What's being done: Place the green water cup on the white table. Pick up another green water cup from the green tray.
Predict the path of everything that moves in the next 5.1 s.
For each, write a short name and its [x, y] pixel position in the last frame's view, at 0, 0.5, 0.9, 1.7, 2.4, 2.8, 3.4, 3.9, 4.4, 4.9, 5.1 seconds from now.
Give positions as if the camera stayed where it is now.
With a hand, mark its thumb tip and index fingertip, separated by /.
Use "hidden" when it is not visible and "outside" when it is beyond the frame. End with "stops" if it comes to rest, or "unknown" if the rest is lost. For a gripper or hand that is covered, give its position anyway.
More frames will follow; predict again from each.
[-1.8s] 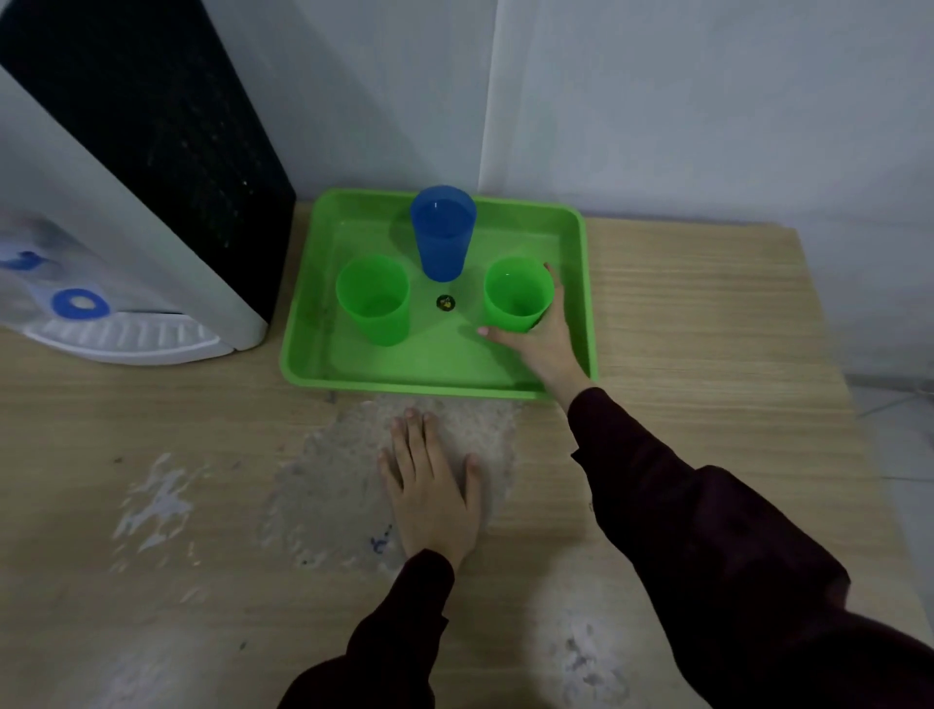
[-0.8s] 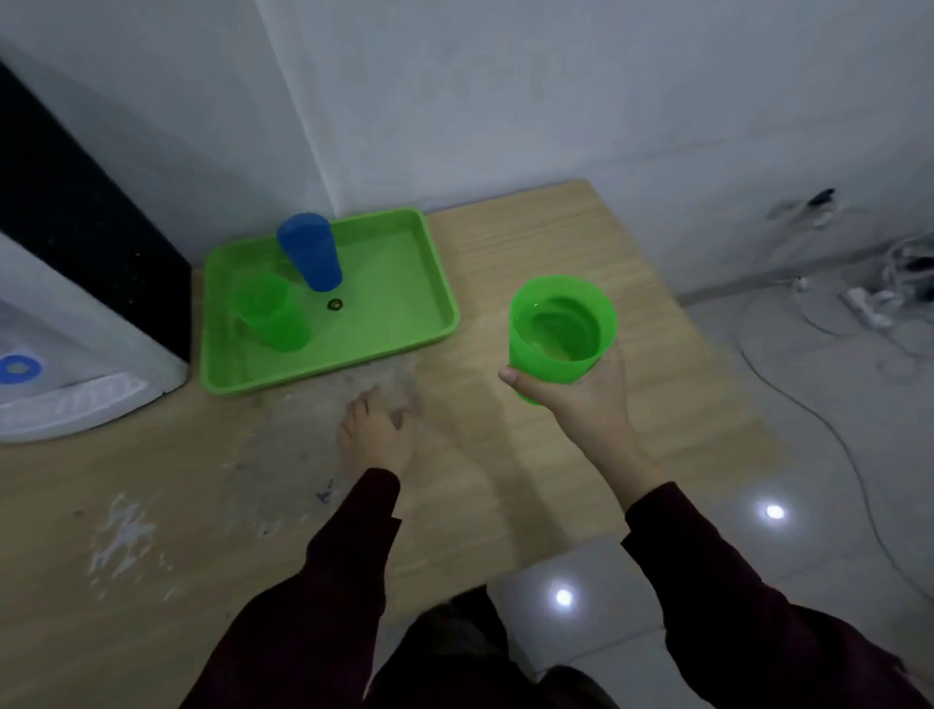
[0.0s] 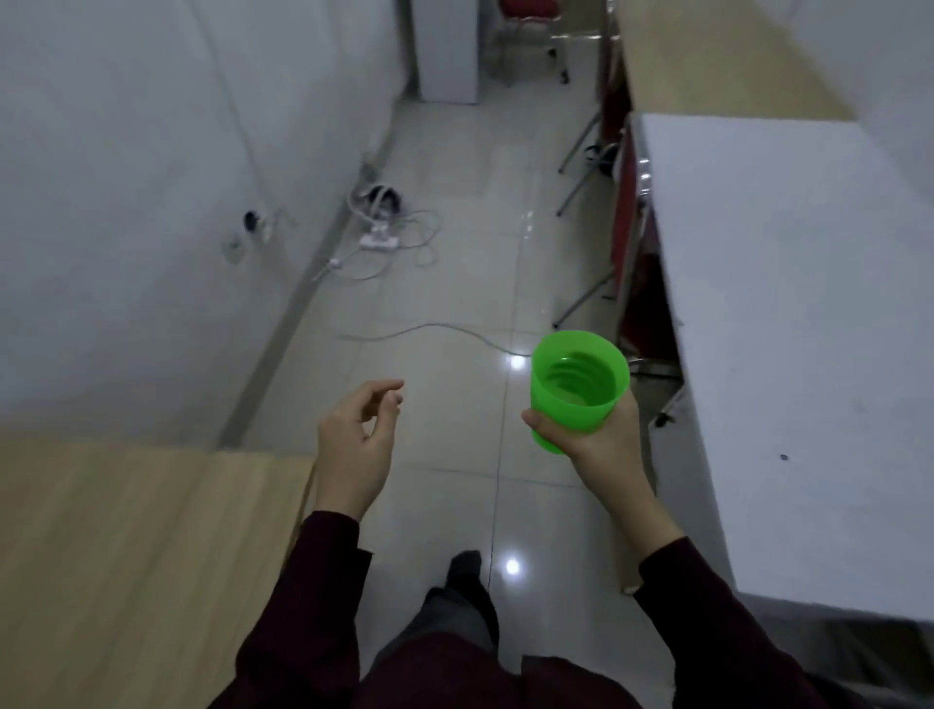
green plastic cup: [578, 384] [746, 268] [836, 217] [798, 211] [788, 219] stops
left hand: [393, 394]/[410, 386] [614, 227]/[628, 229] [742, 194]/[746, 197] [735, 238]/[723, 217] [716, 236]/[715, 220] [669, 186]/[671, 183] [277, 299]/[284, 295] outside outside outside outside
right hand: [524, 416]/[561, 373] [694, 259]/[742, 259] [792, 207]/[841, 203] [772, 205]/[809, 200] [779, 234]/[798, 230] [717, 212]/[713, 215] [457, 249]/[451, 264] [42, 598]/[41, 631] outside outside outside

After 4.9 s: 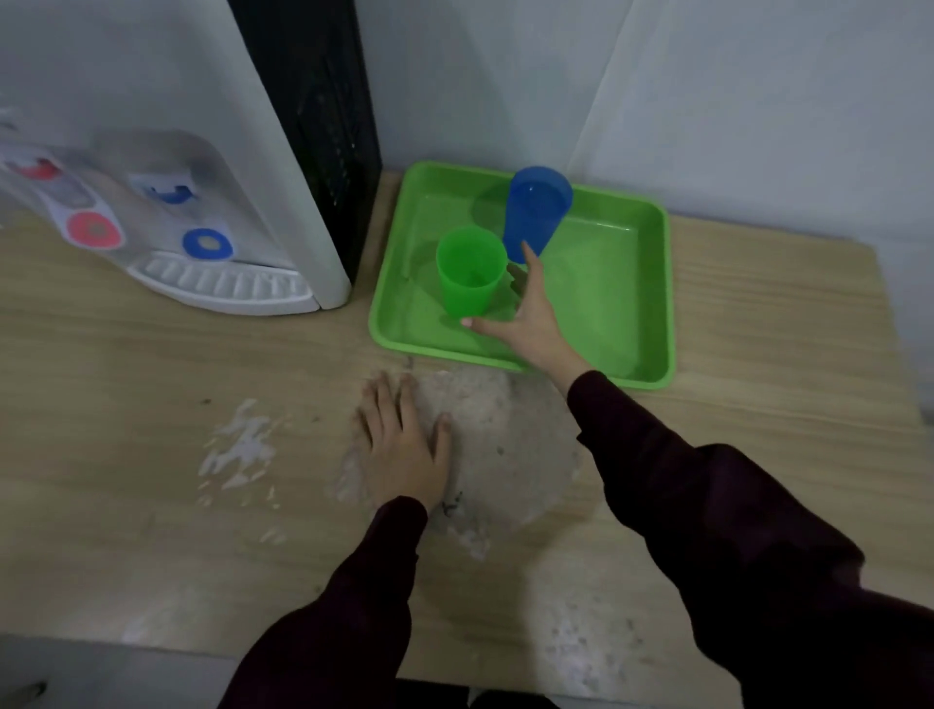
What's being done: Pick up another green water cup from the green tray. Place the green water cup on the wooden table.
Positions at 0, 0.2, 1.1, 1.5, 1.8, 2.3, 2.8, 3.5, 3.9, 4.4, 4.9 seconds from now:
green plastic cup: [471, 269] [471, 268] [651, 392] outside outside outside outside outside outside hidden hidden
left hand: [442, 417]/[402, 381] [443, 417]/[403, 383] [459, 425]/[444, 401] [829, 600]/[830, 597] outside outside outside outside outside outside outside
right hand: [462, 326]/[521, 252] [441, 319]/[497, 243] [580, 420]/[629, 365] outside outside outside outside outside outside unknown

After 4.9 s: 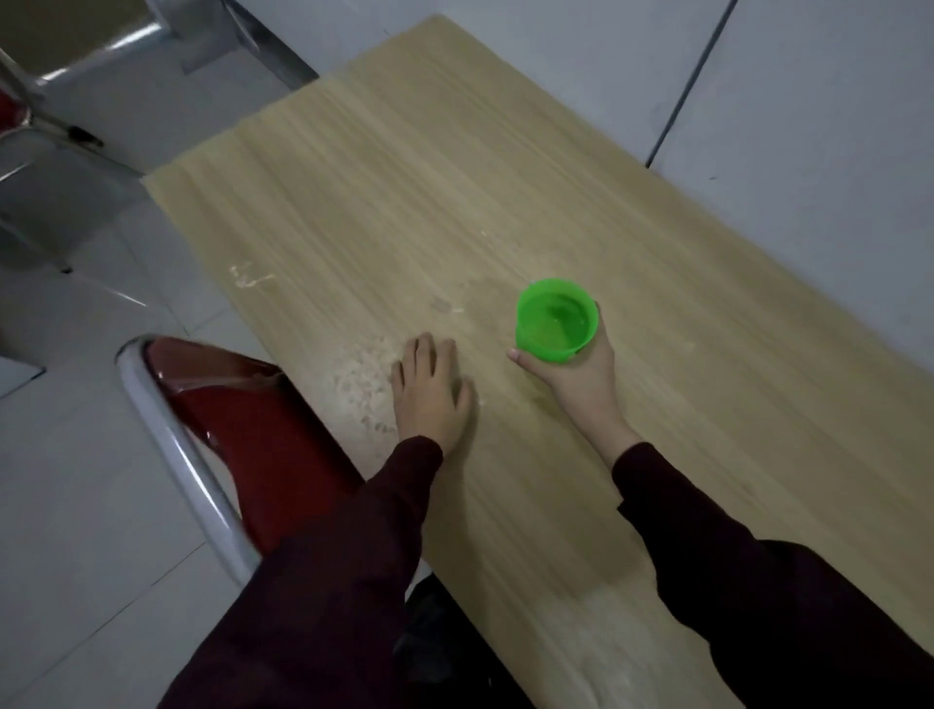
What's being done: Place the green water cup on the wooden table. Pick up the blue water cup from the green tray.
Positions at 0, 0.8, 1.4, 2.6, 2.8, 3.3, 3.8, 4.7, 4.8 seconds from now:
green plastic cup: [556, 320] [512, 279] stops
left hand: [463, 377]/[447, 346] [464, 378]/[447, 342] [569, 540]/[575, 522] unknown
right hand: [508, 352]/[557, 304] [505, 328]/[538, 287] outside unknown

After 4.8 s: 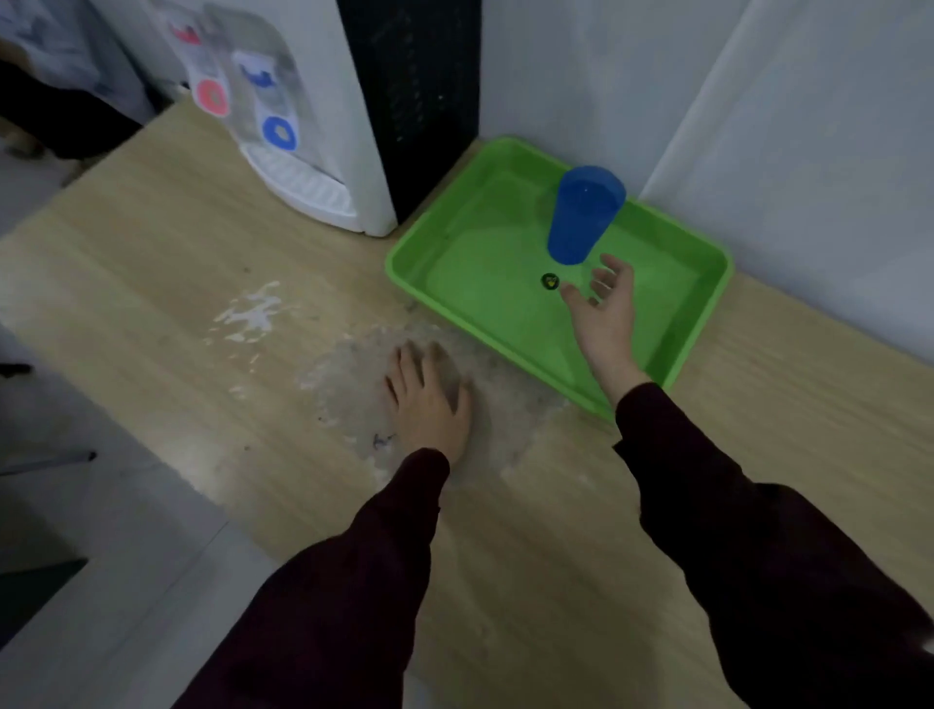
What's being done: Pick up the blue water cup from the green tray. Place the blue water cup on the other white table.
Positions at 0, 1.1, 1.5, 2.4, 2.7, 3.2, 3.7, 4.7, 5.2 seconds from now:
blue plastic cup: [584, 213] [674, 331] outside hidden hidden hidden hidden hidden hidden
left hand: [462, 379]/[427, 347] [455, 387]/[426, 347] [513, 524]/[526, 510] outside unknown
right hand: [560, 284]/[598, 260] [606, 343]/[666, 318] outside unknown

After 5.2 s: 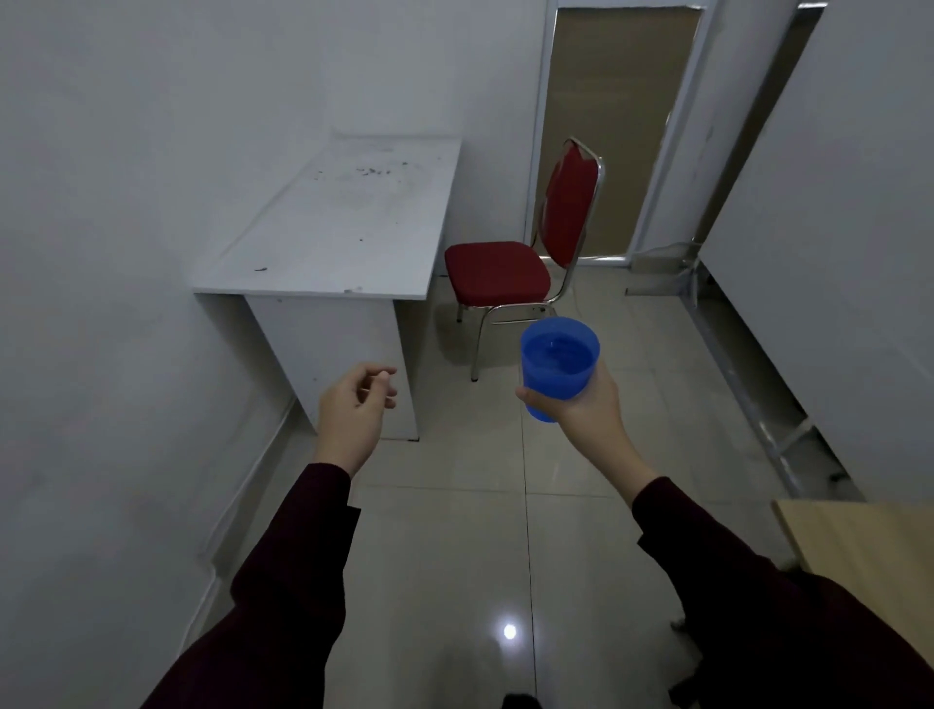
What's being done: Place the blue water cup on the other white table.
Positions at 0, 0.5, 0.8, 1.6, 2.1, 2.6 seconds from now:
blue plastic cup: [558, 363] [520, 210] [500, 184] [407, 161] [360, 183] [354, 189]
left hand: [382, 375]/[397, 373] [403, 230]/[413, 233] [414, 197]/[423, 199] [377, 212]/[366, 215] [373, 222]/[352, 224] [372, 222]/[351, 225]
right hand: [519, 391]/[548, 348] [492, 222]/[515, 203] [478, 196]/[495, 175] [401, 172]/[401, 160] [357, 192]/[357, 184] [353, 199]/[351, 188]

